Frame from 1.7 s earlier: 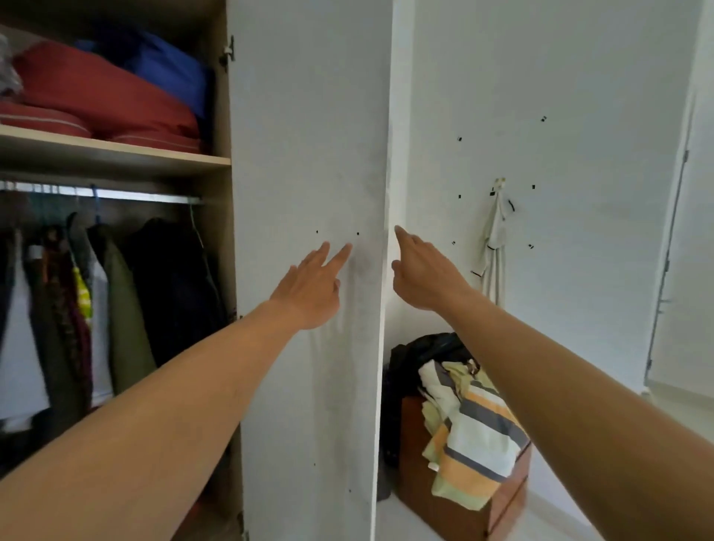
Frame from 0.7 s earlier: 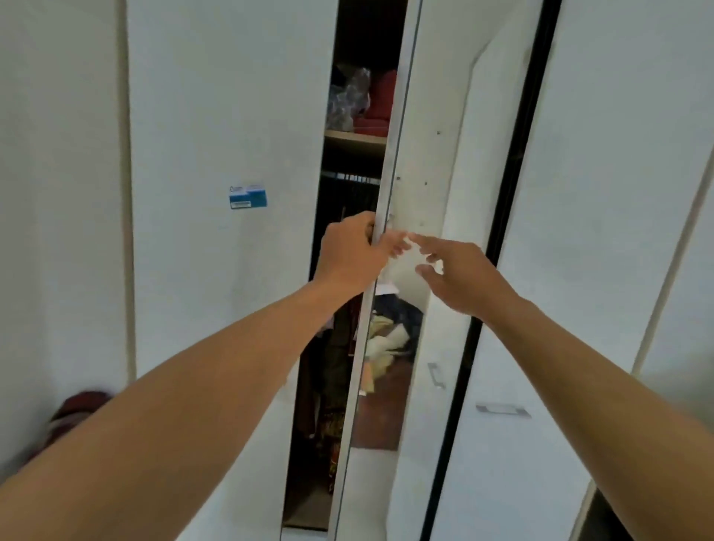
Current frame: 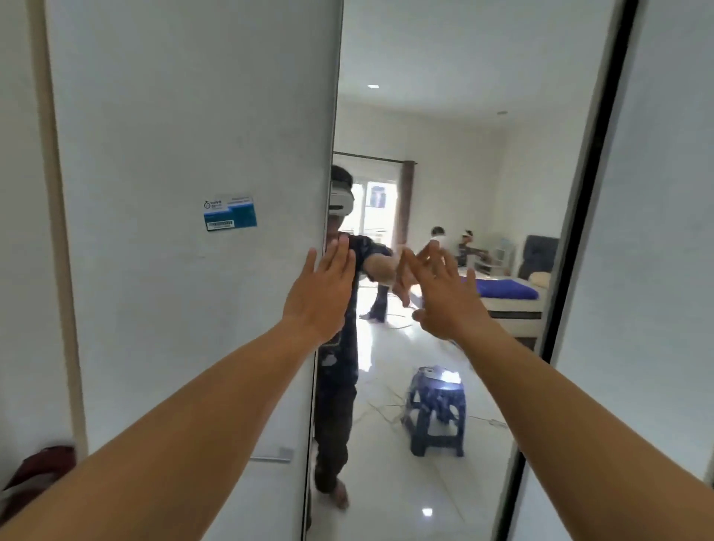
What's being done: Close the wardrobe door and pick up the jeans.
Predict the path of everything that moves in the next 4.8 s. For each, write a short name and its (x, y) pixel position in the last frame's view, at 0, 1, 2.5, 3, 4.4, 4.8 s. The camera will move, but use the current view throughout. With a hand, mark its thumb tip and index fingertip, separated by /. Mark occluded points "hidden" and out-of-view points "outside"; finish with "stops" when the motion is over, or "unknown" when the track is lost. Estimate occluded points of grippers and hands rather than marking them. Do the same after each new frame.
mirrored wardrobe door: (446, 262) (435, 289) stops
plain white wardrobe door: (645, 268) (645, 268) outside outside outside outside
left hand: (345, 300)/(352, 244) (451, 303)/(455, 267) outside outside outside outside
right hand: (412, 309)/(410, 244) (517, 319)/(509, 266) outside outside outside outside

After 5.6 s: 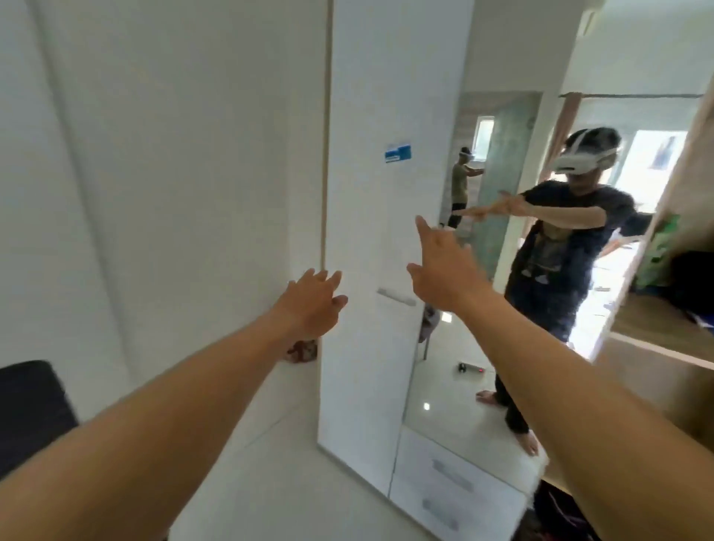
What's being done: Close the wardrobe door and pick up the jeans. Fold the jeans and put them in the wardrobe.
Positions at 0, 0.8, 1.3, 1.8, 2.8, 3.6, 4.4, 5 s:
left hand: (341, 293)/(336, 269) outside outside outside outside outside outside outside
right hand: (413, 264)/(422, 217) (32, 442)/(30, 403) (92, 532)/(88, 501) outside outside (36, 153)/(22, 146) (7, 136)/outside outside

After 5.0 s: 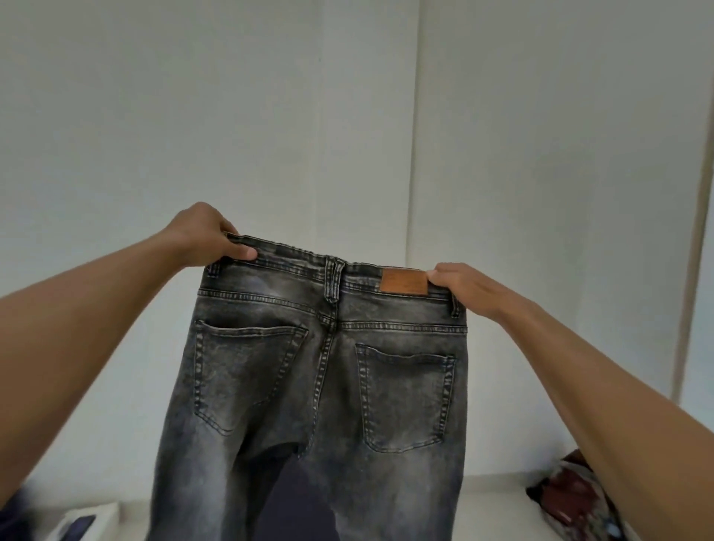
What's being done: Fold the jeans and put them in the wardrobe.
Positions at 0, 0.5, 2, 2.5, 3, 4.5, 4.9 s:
faded dark grey jeans: (318, 390) (282, 398) (345, 390) (374, 386) (357, 386) (343, 426) (354, 426)
left hand: (259, 254)/(241, 249) (230, 214)/(216, 213) (342, 218)/(358, 229) (348, 243)/(347, 248) (364, 232)/(358, 253) (311, 273)/(317, 289) (332, 286)/(295, 272)
right hand: (425, 272)/(434, 291) (412, 292)/(421, 304) (372, 267)/(375, 254) (416, 233)/(406, 226) (398, 295)/(390, 292) (386, 304)/(377, 306) (399, 280)/(391, 289)

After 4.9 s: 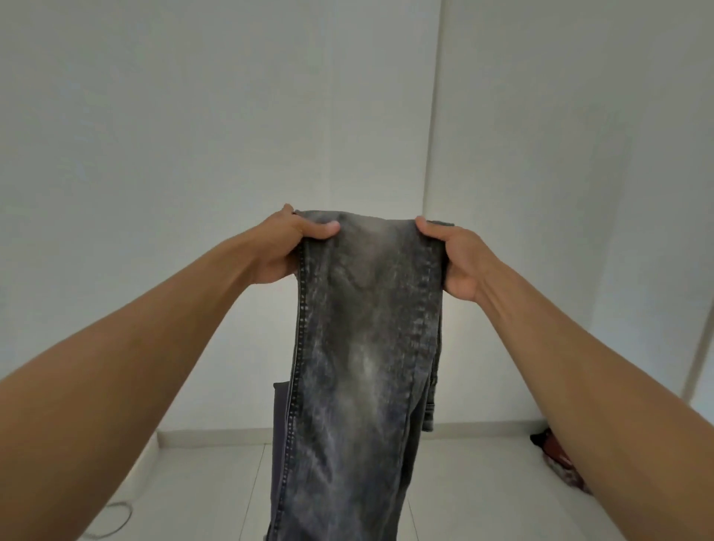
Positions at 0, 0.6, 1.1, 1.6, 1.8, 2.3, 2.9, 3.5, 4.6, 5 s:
faded dark grey jeans: (359, 368) (354, 371) (332, 371) (362, 374) (356, 364) (355, 359) (336, 360) (352, 359) (370, 336) (354, 340)
left hand: (338, 227)/(301, 215) (325, 227)/(283, 185) (326, 194)/(295, 210) (338, 232)/(292, 183) (345, 227)/(306, 215) (326, 245)/(289, 193) (308, 240)/(323, 216) (332, 220)/(327, 196) (320, 186)/(303, 183) (353, 176)/(336, 177)
right hand: (412, 223)/(402, 232) (414, 261)/(399, 251) (397, 244)/(391, 245) (401, 240)/(389, 244) (405, 237)/(392, 237) (397, 232)/(385, 235) (386, 243)/(378, 236) (401, 230)/(398, 222) (406, 205)/(416, 178) (409, 290)/(406, 284)

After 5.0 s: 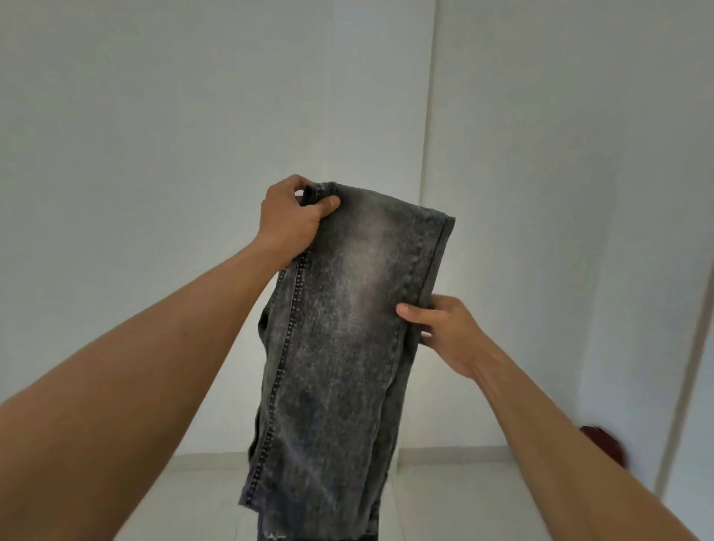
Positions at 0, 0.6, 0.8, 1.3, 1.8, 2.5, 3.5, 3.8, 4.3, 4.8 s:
faded dark grey jeans: (340, 357) (369, 375) (359, 391) (338, 515) outside outside outside outside outside outside
left hand: (341, 199)/(325, 200) (323, 343)/(322, 333) (322, 366)/(323, 354) (299, 487)/(301, 473) outside outside outside outside outside outside
right hand: (394, 308)/(392, 302) (402, 307)/(398, 296) (405, 335)/(400, 322) (382, 493)/(378, 478) outside outside outside outside outside outside

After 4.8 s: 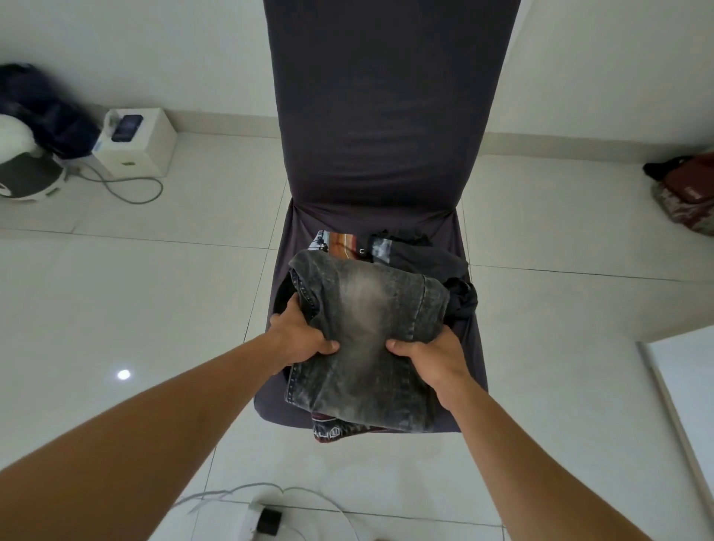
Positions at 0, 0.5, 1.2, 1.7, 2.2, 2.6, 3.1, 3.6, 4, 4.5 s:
faded dark grey jeans: (364, 340) (366, 347) (361, 364) (493, 361) hidden hidden hidden hidden hidden hidden
left hand: (346, 350)/(302, 296) (315, 333)/(304, 334) (314, 380)/(312, 362) (312, 388)/(382, 340) unknown
right hand: (381, 342)/(414, 328) (413, 329)/(424, 323) (393, 361)/(403, 348) (613, 361)/(612, 321) unknown

